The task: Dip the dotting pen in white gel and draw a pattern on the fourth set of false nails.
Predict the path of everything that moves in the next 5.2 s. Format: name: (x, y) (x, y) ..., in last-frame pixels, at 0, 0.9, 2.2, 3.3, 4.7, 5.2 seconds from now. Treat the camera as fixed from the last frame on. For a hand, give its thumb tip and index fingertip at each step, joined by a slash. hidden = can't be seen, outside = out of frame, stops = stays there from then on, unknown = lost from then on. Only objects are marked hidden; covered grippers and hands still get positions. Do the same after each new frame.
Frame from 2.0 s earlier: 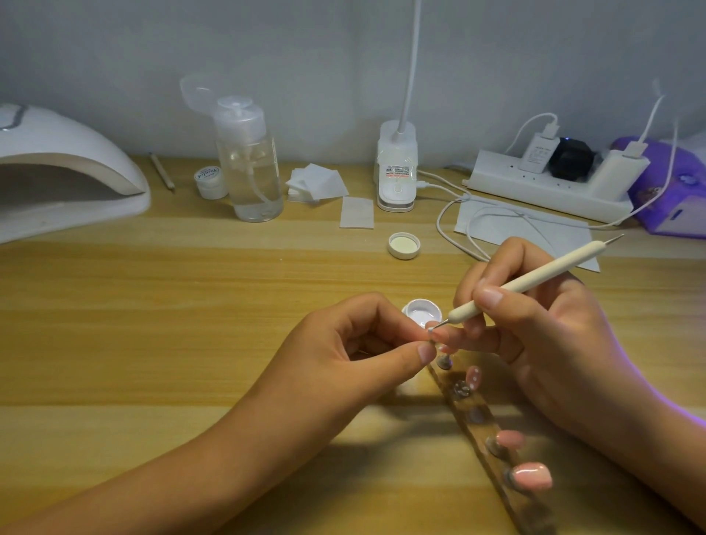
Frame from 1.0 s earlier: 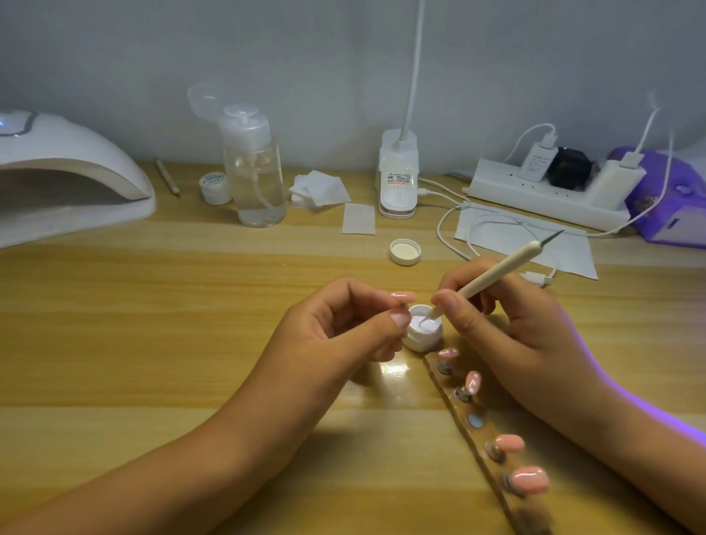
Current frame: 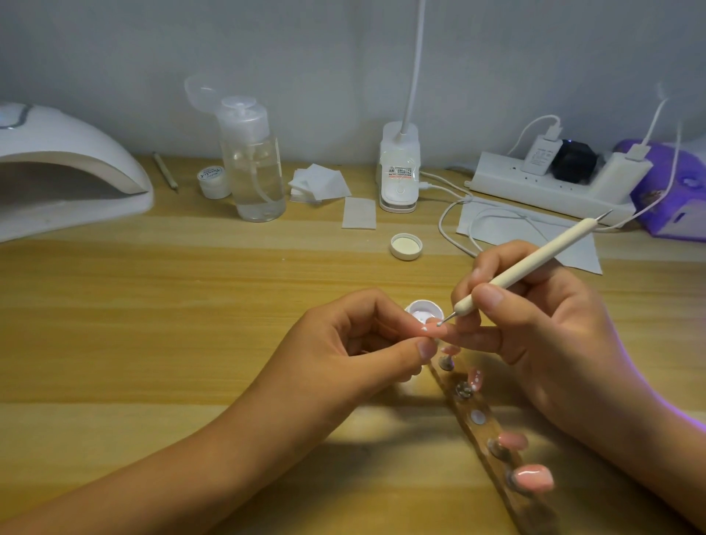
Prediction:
cream dotting pen: (525, 267) (523, 268) (547, 249) (523, 265) (542, 243) (533, 250)
pink false nail on metal stand: (434, 328) (431, 328) (424, 320) (425, 324) (494, 411) (494, 417)
pink false nail on metal stand: (511, 441) (511, 441) (511, 441) (511, 441) (511, 441) (520, 458)
left hand: (439, 357)/(440, 345) (438, 358)/(437, 348) (443, 350)/(436, 337) (433, 350)/(432, 340) (493, 416)/(481, 421) (521, 457)/(517, 456)
right hand: (476, 305)/(479, 293) (475, 304)/(480, 294) (501, 264)/(505, 269) (465, 292)/(477, 290) (503, 244)/(501, 250) (468, 267)/(468, 271)

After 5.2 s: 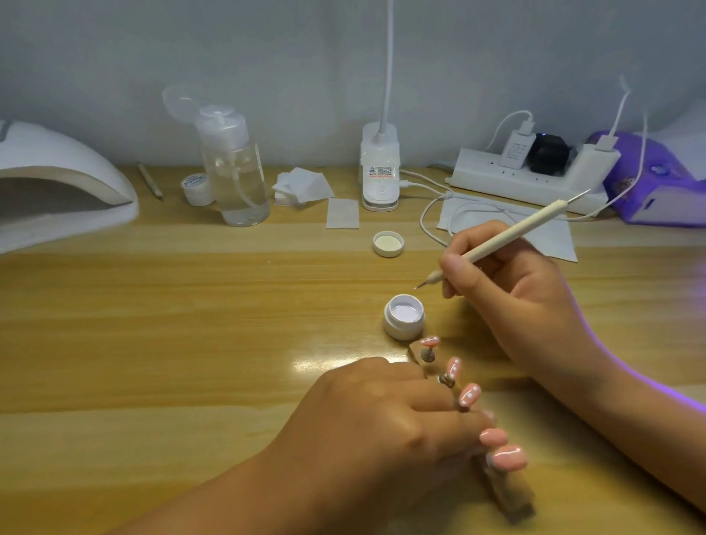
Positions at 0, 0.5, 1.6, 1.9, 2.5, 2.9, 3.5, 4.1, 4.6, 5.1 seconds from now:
cream dotting pen: (500, 240) (473, 263) (490, 264) (491, 265) (479, 263) (470, 263) (512, 246) (497, 260) (497, 261) (502, 255)
pink false nail on metal stand: (493, 438) (405, 306) (413, 328) (412, 328) (418, 334) (414, 335) (412, 323) stops
left hand: (494, 437)/(493, 437) (413, 342)/(400, 335) (421, 359)/(425, 354) (420, 358)/(424, 353) (422, 357)/(426, 353) (419, 357)/(420, 357) (424, 343)/(421, 340) (418, 344)/(419, 340) (418, 345)/(417, 342) (426, 345)/(419, 340)
right hand: (440, 260)/(442, 264) (412, 294)/(415, 295) (449, 291)/(455, 292) (453, 291)/(457, 291) (418, 291)/(427, 293) (417, 292)/(424, 295) (468, 264)/(462, 261) (454, 289)/(454, 289) (455, 290)/(455, 290) (431, 279)/(440, 281)

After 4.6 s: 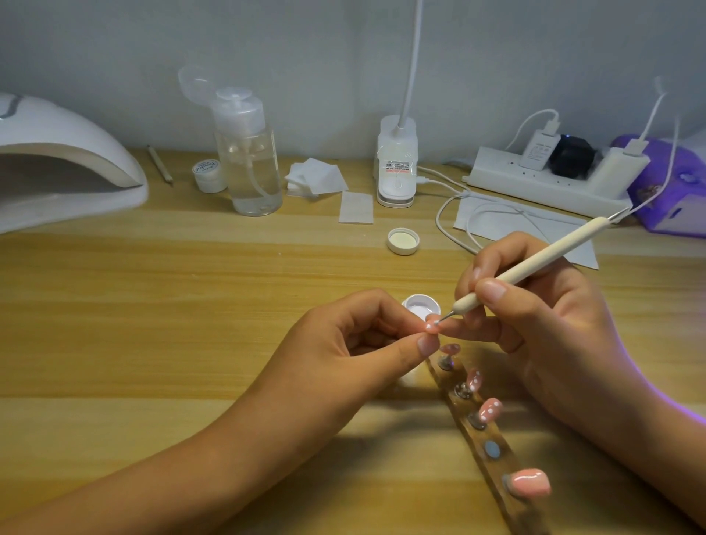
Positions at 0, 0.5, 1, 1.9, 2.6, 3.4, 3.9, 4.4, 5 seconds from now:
cream dotting pen: (532, 265) (533, 259) (499, 267) (535, 258) (530, 261) (551, 238) stops
wooden nail holder strip: (482, 434) (482, 434) (482, 434) (482, 434) (482, 434) (482, 434) (482, 434) (482, 434) (465, 448)
pink false nail on metal stand: (489, 410) (489, 410) (489, 410) (489, 410) (489, 410) (489, 410) (489, 410) (489, 410) (479, 441)
pink false nail on metal stand: (432, 324) (437, 327) (440, 330) (434, 327) (433, 327) (437, 332) (516, 458) (504, 443) (487, 476)
large pink false nail on metal stand: (528, 483) (528, 483) (528, 483) (528, 483) (528, 483) (528, 483) (528, 483) (528, 483) (512, 526)
small pink false nail on metal stand: (449, 351) (449, 351) (449, 351) (449, 351) (449, 351) (449, 351) (449, 351) (449, 351) (446, 368)
left hand: (439, 348)/(438, 345) (449, 350)/(441, 344) (444, 354)/(444, 346) (441, 352)/(441, 344) (440, 353)/(439, 342) (461, 352)/(443, 347) (512, 428)/(493, 442) (501, 464)/(493, 463) (501, 463)/(471, 491)
right hand: (483, 293)/(483, 293) (454, 280)/(463, 282) (439, 294)/(443, 300) (487, 287)/(487, 289) (482, 290)/(482, 290) (504, 241)/(511, 249) (504, 238)/(512, 244) (504, 238)/(512, 244) (489, 252)/(487, 252)

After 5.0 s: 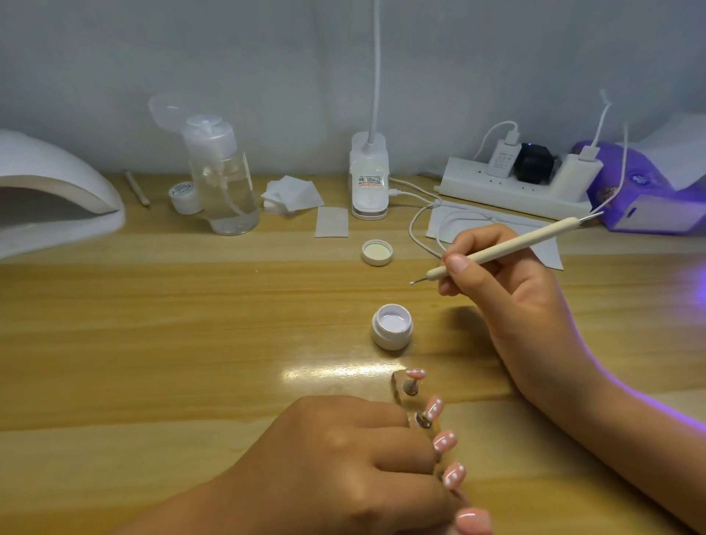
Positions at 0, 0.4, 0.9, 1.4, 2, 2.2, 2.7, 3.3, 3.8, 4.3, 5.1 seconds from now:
cream dotting pen: (503, 248) (496, 252) (469, 275) (465, 280) (487, 271) (484, 277) (480, 282) (477, 283) (480, 282) (496, 256) (482, 253)
large pink false nail on metal stand: (473, 522) (477, 520) (337, 283) (350, 290) (392, 326) (394, 331) (392, 332) (392, 332) (392, 332) (390, 330) (369, 305)
left hand: (462, 462)/(440, 492) (438, 445)/(433, 484) (350, 300)/(365, 294) (359, 309)/(366, 284) (392, 343)/(395, 337) (396, 346)/(397, 340) (396, 346)/(397, 342) (394, 347)/(395, 342) (393, 345)/(395, 341) (392, 343)/(395, 337) (379, 317)/(385, 309)
right hand: (448, 261)/(447, 261) (439, 266)/(438, 268) (417, 299)/(410, 302) (406, 306)/(407, 309) (445, 290)/(447, 292) (441, 302)/(443, 299) (437, 306)/(437, 302) (436, 309)/(437, 307) (438, 307)/(438, 305) (440, 272)/(454, 258) (431, 273)/(428, 272)

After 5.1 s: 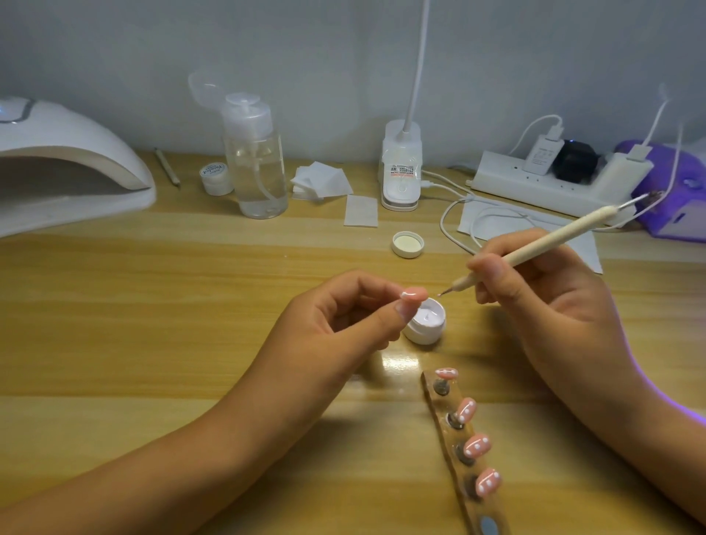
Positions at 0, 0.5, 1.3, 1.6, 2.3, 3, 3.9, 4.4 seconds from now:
cream dotting pen: (535, 248) (546, 276) (538, 281) (541, 279) (537, 281) (555, 259) (494, 270) (555, 253)
large pink false nail on metal stand: (414, 296) (433, 325) (432, 327) (431, 327) (431, 329) (434, 325) (395, 277) (420, 309)
left hand: (423, 308)/(428, 301) (436, 340)/(440, 335) (435, 339)/(436, 334) (437, 339)/(437, 336) (437, 339)/(438, 335) (445, 335)/(437, 334) (398, 289)/(410, 279) (439, 323)/(429, 316)
right hand: (477, 266)/(472, 266) (485, 287)/(495, 292) (478, 298)/(488, 299) (481, 296)/(488, 299) (478, 298)/(488, 298) (495, 265)/(499, 260) (445, 300)/(435, 299) (499, 267)/(499, 262)

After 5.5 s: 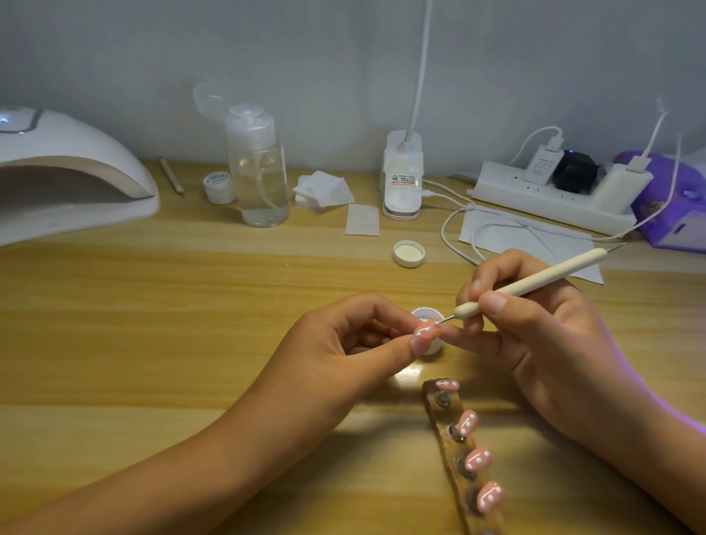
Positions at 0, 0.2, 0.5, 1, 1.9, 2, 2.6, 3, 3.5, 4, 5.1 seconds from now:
cream dotting pen: (531, 282) (530, 283) (531, 283) (534, 271) (546, 258) (545, 257) (545, 259) (549, 264) (518, 265) (489, 279) (524, 278)
large pink false nail on metal stand: (426, 332) (426, 333) (426, 333) (430, 333) outside outside outside stops
small pink false nail on metal stand: (447, 386) (447, 386) (447, 386) (447, 386) (447, 386) (447, 386) (447, 386) (447, 386) (448, 384) (413, 316) (434, 334)
left hand: (435, 347)/(435, 338) (436, 346)/(435, 338) (437, 348)/(437, 340) (438, 345)/(435, 340) (538, 508)/(516, 504) (523, 510)/(506, 522) (499, 520)/(463, 527) (444, 410)/(441, 381) (458, 399)/(446, 390) (429, 342)/(424, 331) (435, 356)/(433, 345)
right hand: (487, 307)/(483, 304) (487, 310)/(483, 307) (485, 310)/(481, 307) (495, 288)/(487, 285) (503, 251)/(507, 249) (503, 252)/(503, 250) (502, 257)/(499, 256) (490, 267)/(476, 261) (462, 283)/(449, 288) (446, 300)/(435, 304) (479, 289)/(483, 300)

